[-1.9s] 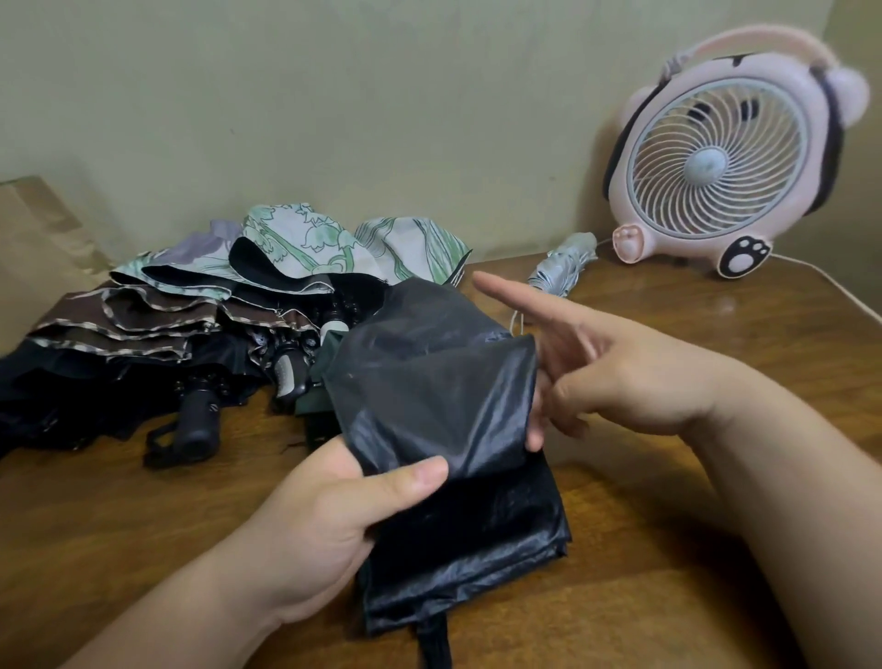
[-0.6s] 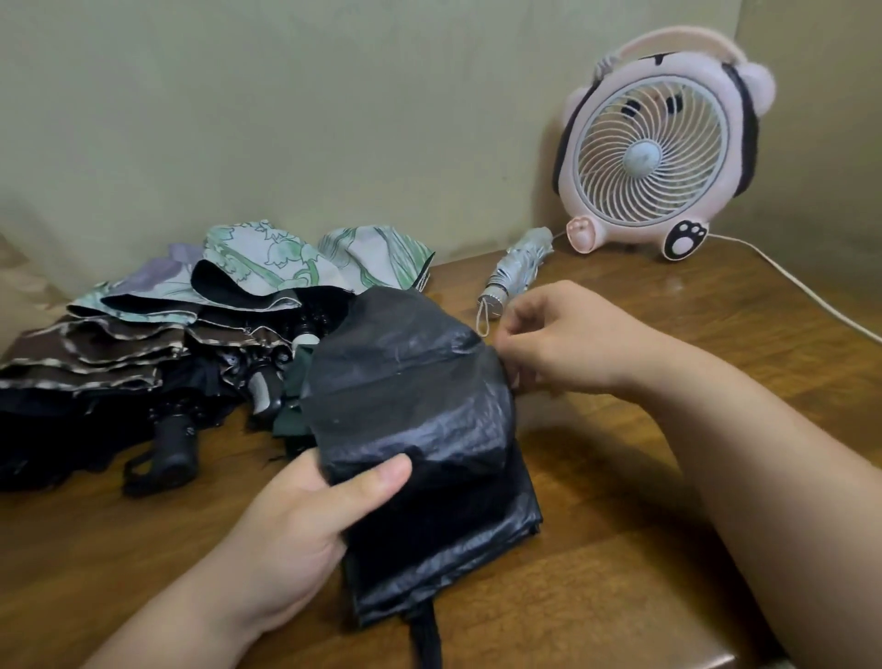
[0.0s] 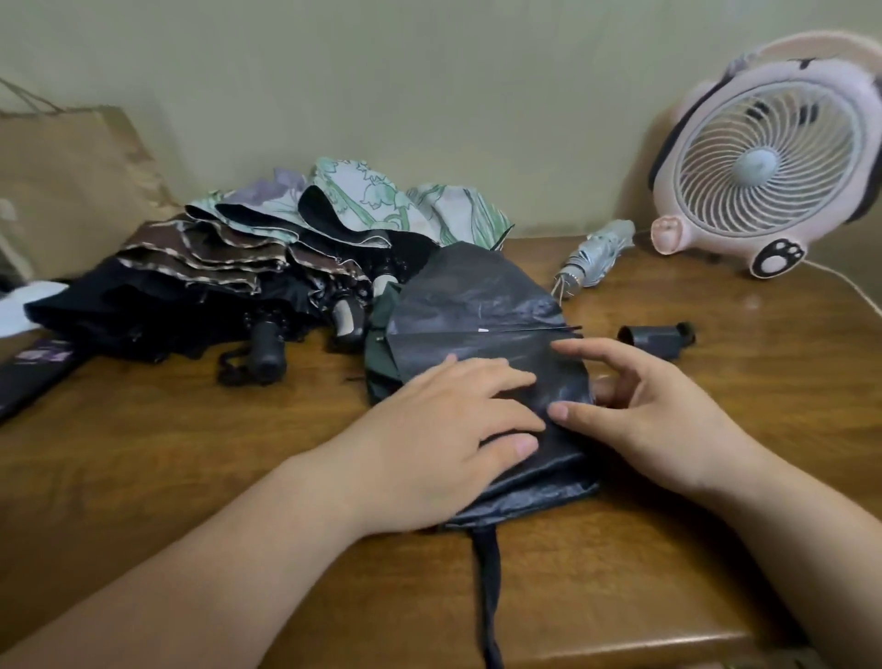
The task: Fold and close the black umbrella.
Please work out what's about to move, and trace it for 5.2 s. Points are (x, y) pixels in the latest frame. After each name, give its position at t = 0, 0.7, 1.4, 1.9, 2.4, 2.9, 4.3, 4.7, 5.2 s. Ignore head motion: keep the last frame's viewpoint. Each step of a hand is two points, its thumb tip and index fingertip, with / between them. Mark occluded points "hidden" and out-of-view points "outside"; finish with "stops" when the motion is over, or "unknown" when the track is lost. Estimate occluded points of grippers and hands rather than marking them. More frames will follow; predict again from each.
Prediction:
black folding umbrella with green lining: (475, 372) (520, 366) (508, 374) (481, 363) (482, 373) (486, 377) (486, 372) (491, 368) (496, 374)
left hand: (537, 430)/(555, 410) (582, 473)/(564, 384) (596, 515)/(594, 413) (584, 486)/(578, 387) (554, 444)/(535, 385) (513, 455)/(532, 395) (513, 470)/(494, 422) (426, 328)/(384, 271) (466, 342)/(421, 270)
right hand: (549, 411)/(547, 345) (594, 452)/(561, 362) (597, 427)/(581, 374) (550, 386)/(530, 377) (531, 386)/(524, 390) (524, 373)/(532, 371) (552, 306)/(557, 264) (560, 301)/(557, 237) (543, 365)/(534, 255)

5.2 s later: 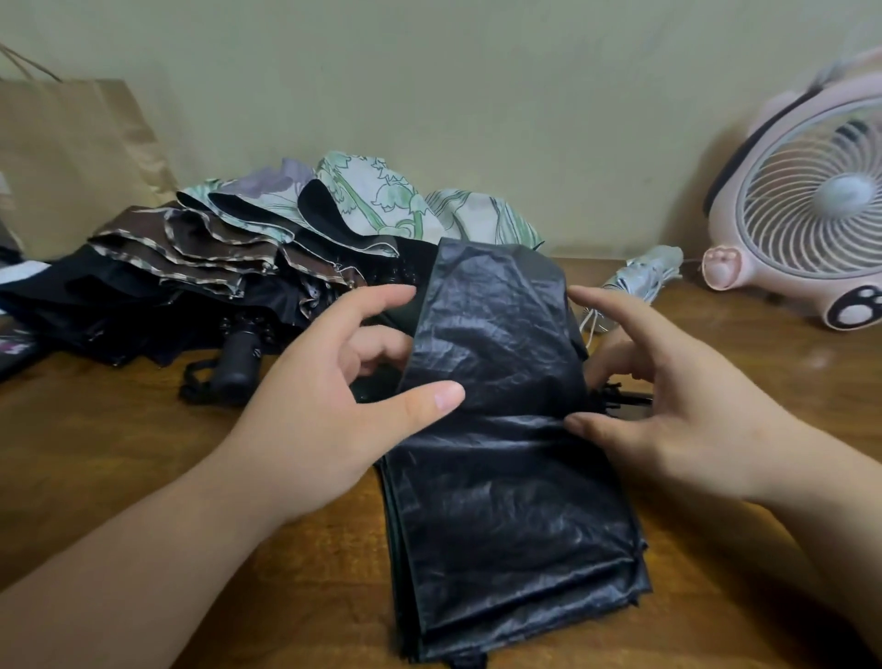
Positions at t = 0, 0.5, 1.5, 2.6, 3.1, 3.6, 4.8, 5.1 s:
black folding umbrella with green lining: (503, 435) (501, 453) (499, 447) (523, 450) (515, 448) (508, 446) (498, 449) (500, 450)
left hand: (466, 396)/(421, 292) (461, 390)/(429, 272) (497, 523)/(499, 492) (564, 520)/(572, 490) outside/(582, 457) outside/(583, 453) outside/(596, 468) outside/(600, 474)
right hand: (566, 427)/(566, 285) (580, 401)/(602, 420) (580, 465)/(625, 443) (605, 455)/(634, 446) (607, 415)/(625, 410) (602, 481)/(619, 471) (653, 576)/(650, 516) (663, 528)/(699, 521)

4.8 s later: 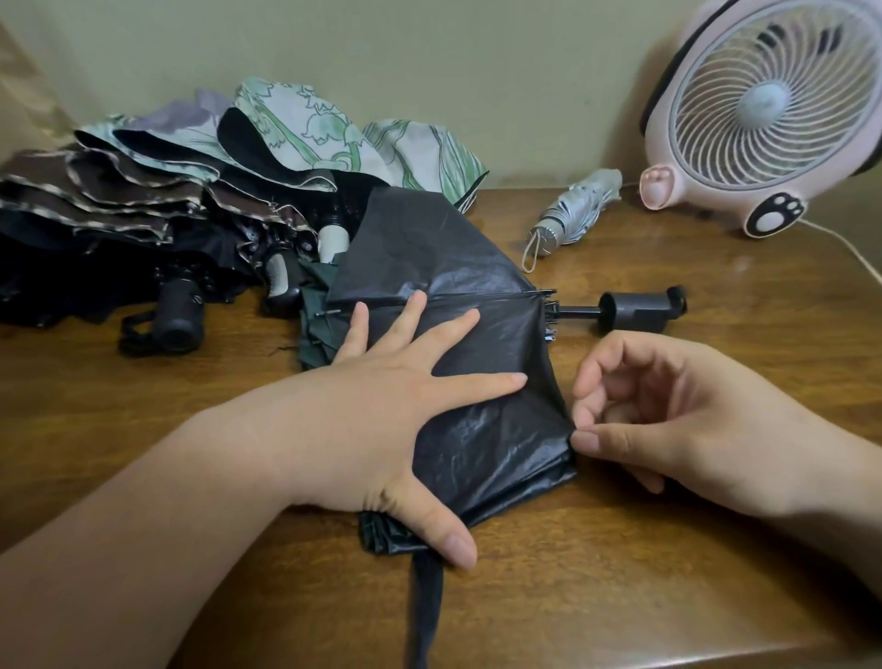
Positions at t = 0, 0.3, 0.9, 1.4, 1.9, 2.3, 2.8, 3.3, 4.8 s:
black folding umbrella with green lining: (444, 359) (445, 359) (430, 347) (438, 344) (448, 347) (444, 341) (417, 362) (431, 369) (462, 365)
left hand: (476, 564)/(534, 367) (476, 566)/(537, 372) (467, 426)/(478, 333) (485, 435)/(490, 316) (493, 453)/(499, 330) (487, 459)/(502, 334) (384, 365)/(284, 360) (425, 353)/(362, 310) (466, 376)/(449, 192)
right hand: (582, 446)/(580, 401) (587, 404)/(617, 394) (429, 350)/(437, 289) (505, 213)/(520, 203) (442, 210)/(447, 198) (439, 156)/(447, 114) (480, 407)/(462, 317) (485, 387)/(497, 367) (498, 356)/(539, 312)

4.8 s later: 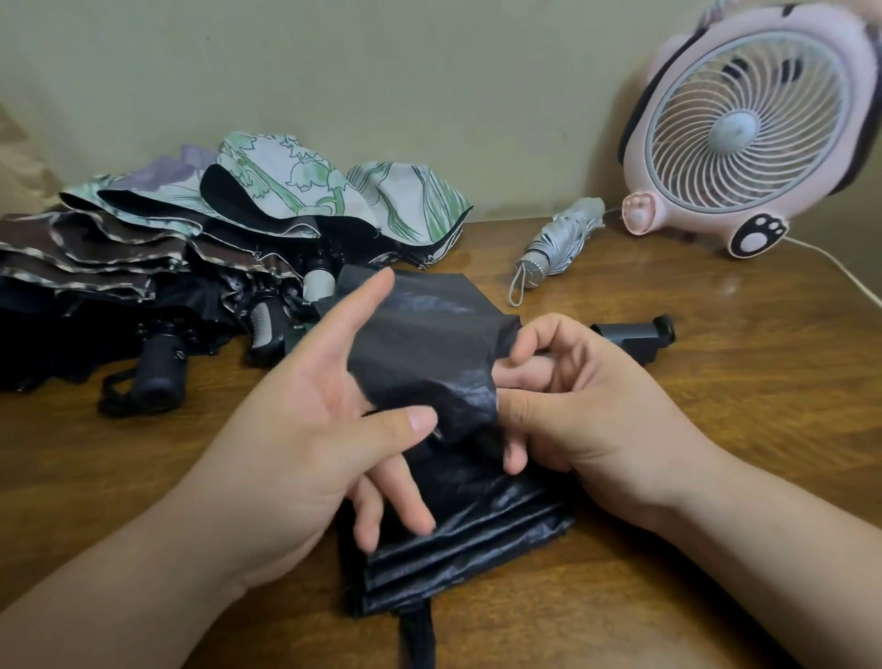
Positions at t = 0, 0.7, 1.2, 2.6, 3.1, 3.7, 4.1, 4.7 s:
black folding umbrella with green lining: (444, 421) (442, 423) (446, 419) (434, 415) (434, 412) (427, 409) (416, 403) (429, 413)
left hand: (444, 438)/(419, 248) (429, 403)/(392, 392) (431, 411)/(408, 362) (492, 537)/(500, 393) (480, 478)/(481, 353) (536, 602)/(545, 439) (525, 658)/(568, 531) (467, 434)/(459, 344)
right hand: (483, 405)/(522, 358) (485, 399)/(525, 362) (512, 413)/(524, 371) (526, 399)/(546, 398) (517, 430)/(524, 410) (541, 389)/(556, 397) (513, 442)/(498, 422) (511, 431)/(523, 443)

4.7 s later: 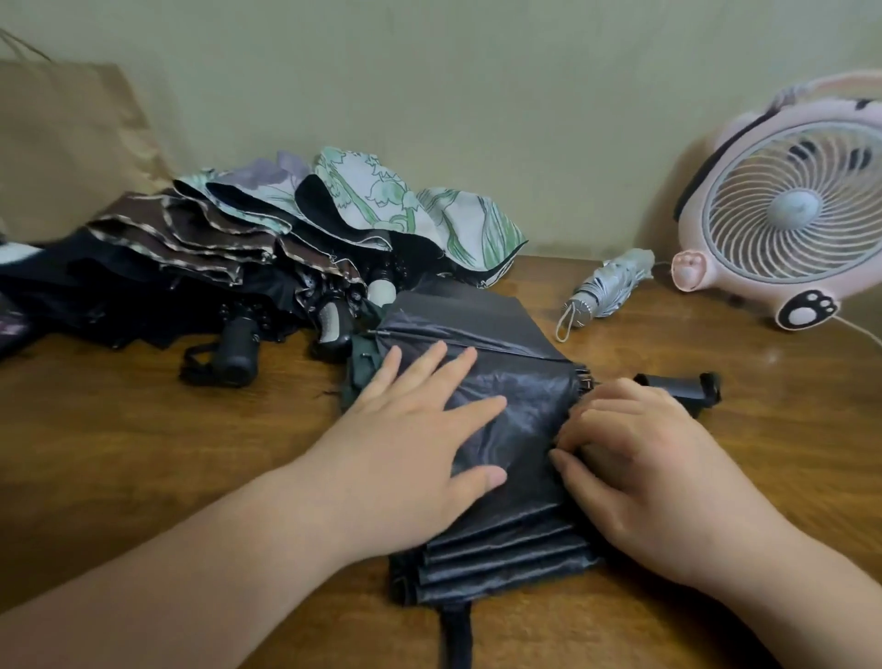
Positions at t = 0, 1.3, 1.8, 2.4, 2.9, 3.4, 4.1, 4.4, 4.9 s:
black folding umbrella with green lining: (480, 428) (479, 418) (484, 431) (488, 438) (493, 437) (495, 439) (486, 440) (478, 439) (480, 436)
left hand: (514, 453)/(514, 368) (521, 480)/(538, 417) (450, 334)/(406, 326) (487, 380)/(460, 305) (464, 408)/(470, 396) (461, 415)/(465, 386) (451, 486)/(458, 461) (482, 461)/(440, 481) (517, 508)/(507, 499)
right hand: (557, 458)/(565, 471) (542, 300)/(544, 219) (529, 356)/(513, 255) (547, 364)/(513, 299) (556, 418)/(511, 376) (556, 397)/(529, 349) (558, 470)/(542, 430) (545, 465)/(537, 445) (556, 466)/(541, 453)

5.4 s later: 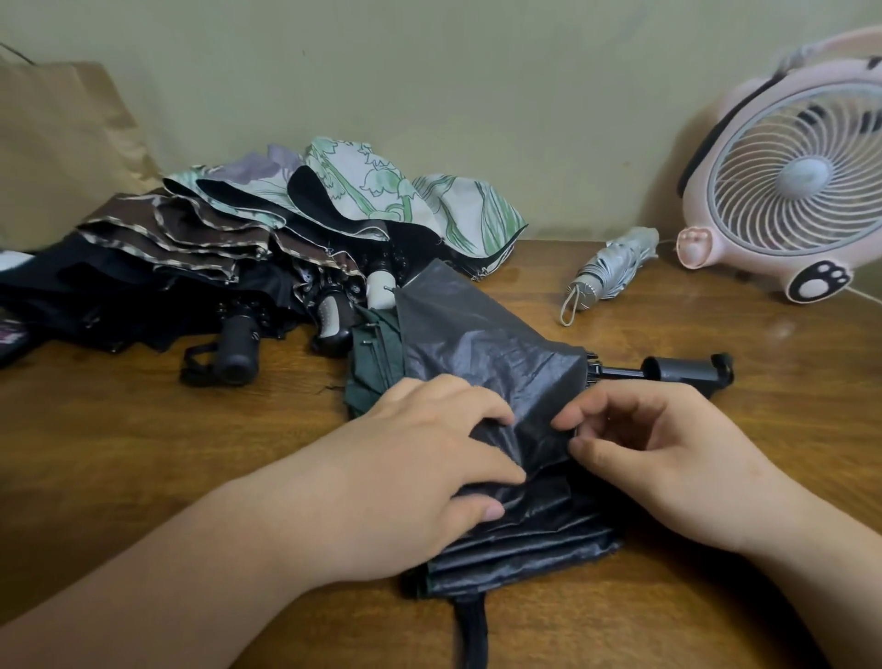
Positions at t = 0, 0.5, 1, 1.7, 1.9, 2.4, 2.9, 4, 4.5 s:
black folding umbrella with green lining: (482, 421) (483, 428) (506, 430) (479, 417) (488, 410) (489, 412) (487, 424) (492, 414) (494, 412)
left hand: (522, 495)/(553, 447) (490, 435)/(489, 449) (504, 396)/(511, 384) (545, 482)/(519, 479) (518, 383)/(519, 382) (534, 439)/(549, 359) (531, 436)/(547, 354) (454, 337)/(419, 277) (490, 323)/(445, 208)
right hand: (567, 442)/(560, 435) (559, 441)/(533, 361) (578, 401)/(576, 306) (584, 483)/(539, 479) (578, 492)/(536, 485) (591, 314)/(579, 314) (532, 302)/(545, 323) (539, 344)/(559, 330) (518, 359)/(517, 344)

